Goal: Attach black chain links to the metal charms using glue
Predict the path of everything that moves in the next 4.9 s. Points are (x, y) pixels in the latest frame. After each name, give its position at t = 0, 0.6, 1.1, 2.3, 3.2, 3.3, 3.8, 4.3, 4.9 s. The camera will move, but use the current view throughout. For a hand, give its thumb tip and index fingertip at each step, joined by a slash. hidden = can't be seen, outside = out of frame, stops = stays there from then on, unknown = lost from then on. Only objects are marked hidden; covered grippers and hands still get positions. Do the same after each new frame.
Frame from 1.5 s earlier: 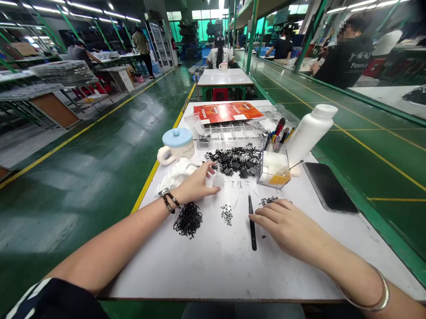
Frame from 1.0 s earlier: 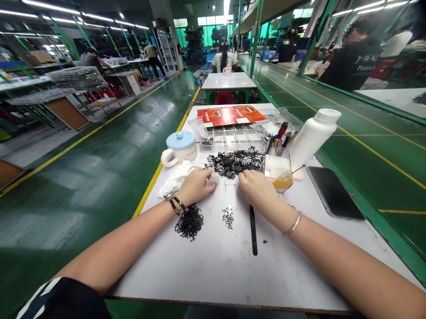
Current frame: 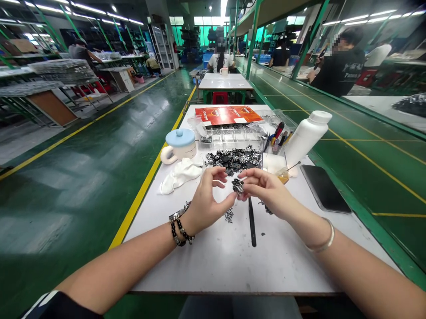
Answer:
black and silver metal charm: (238, 186) (235, 211) (235, 210) (246, 223) stops
small translucent glue bottle: (206, 175) (206, 175) (206, 175) (288, 197) (278, 200) stops
left hand: (235, 194)/(229, 170) (240, 223)/(240, 204) (237, 217)/(236, 202) (249, 234)/(245, 219) stops
right hand: (242, 183)/(238, 178) (244, 208)/(245, 206) (242, 190)/(244, 200) (293, 196)/(293, 199) (275, 199)/(283, 207) stops

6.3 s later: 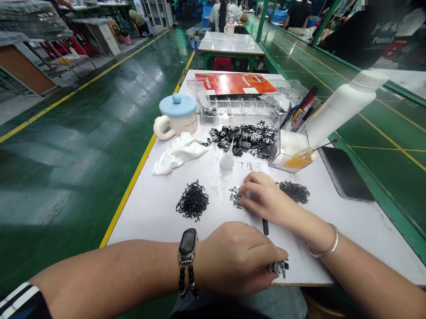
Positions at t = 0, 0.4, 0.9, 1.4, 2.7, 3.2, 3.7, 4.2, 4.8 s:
black and silver metal charm: (278, 268) (274, 256) (260, 211) (263, 219) (255, 202) (257, 204) (260, 207) stops
tiny silver metal piece: hidden hidden (264, 181) (259, 189) hidden hidden hidden hidden hidden
left hand: (277, 271)/(286, 259) (274, 262)/(282, 247) (265, 229)/(262, 200) (265, 237)/(267, 208) (257, 213)/(263, 191) (259, 219)/(253, 197) (259, 221)/(258, 198) (258, 222)/(262, 200) (258, 221)/(262, 199)
right hand: (242, 200)/(241, 198) (246, 195)/(244, 198) (269, 185)/(269, 182) (264, 195)/(262, 191) (266, 200)/(264, 195) (264, 203)/(262, 197) (266, 207)/(262, 203) stops

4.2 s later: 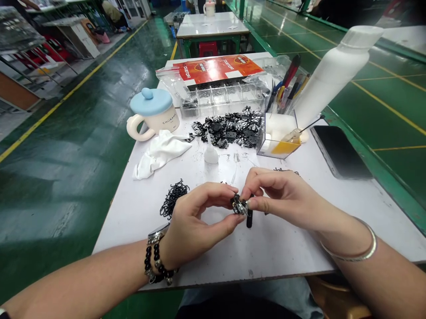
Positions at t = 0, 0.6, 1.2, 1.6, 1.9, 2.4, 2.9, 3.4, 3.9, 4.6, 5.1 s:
left hand: (239, 222)/(238, 198) (239, 220)/(238, 196) (238, 220)/(236, 197) (240, 220)/(237, 199) (240, 221)/(238, 200) (239, 222)/(238, 201) (241, 223)/(236, 201) (240, 220)/(233, 201) (240, 221)/(231, 203) (242, 225)/(233, 207) (238, 222)/(227, 204)
right hand: (245, 205)/(243, 205) (245, 203)/(242, 202) (244, 207)/(242, 206) (246, 207)/(244, 207) (249, 200)/(249, 205) (250, 201)/(252, 210) (243, 203)/(245, 206) (241, 206)/(240, 204) (242, 210)/(242, 207) (243, 212)/(242, 206) (244, 204)/(243, 212)

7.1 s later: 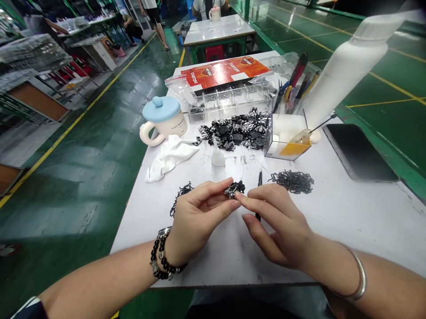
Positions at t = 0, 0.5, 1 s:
black and silver metal charm: (235, 190) (235, 197) (236, 205)
left hand: (238, 205)/(233, 181) (233, 209)/(240, 189) (231, 217)/(235, 191)
right hand: (249, 217)/(237, 199) (311, 182)/(284, 179) (328, 129)/(332, 109)

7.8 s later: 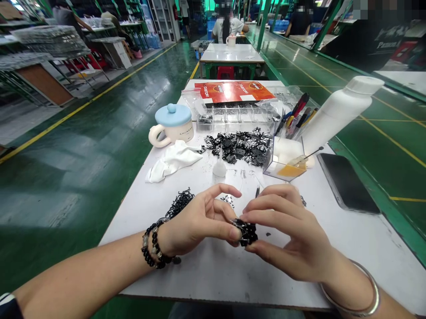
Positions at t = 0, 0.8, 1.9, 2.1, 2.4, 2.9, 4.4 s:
black and silver metal charm: (245, 232) (246, 238) (245, 234) (246, 231) (247, 226) (255, 204) (240, 222)
left hand: (240, 238)/(239, 197) (241, 247)/(239, 211) (240, 235)/(213, 211) (241, 233)/(213, 210) (241, 225)/(222, 206) (236, 203)/(234, 213) (243, 218)/(230, 234)
right hand: (248, 239)/(244, 223) (250, 248)/(246, 229) (249, 241)/(245, 223) (250, 240)/(245, 222) (249, 238)/(247, 219) (265, 205)/(254, 196) (241, 230)/(242, 221)

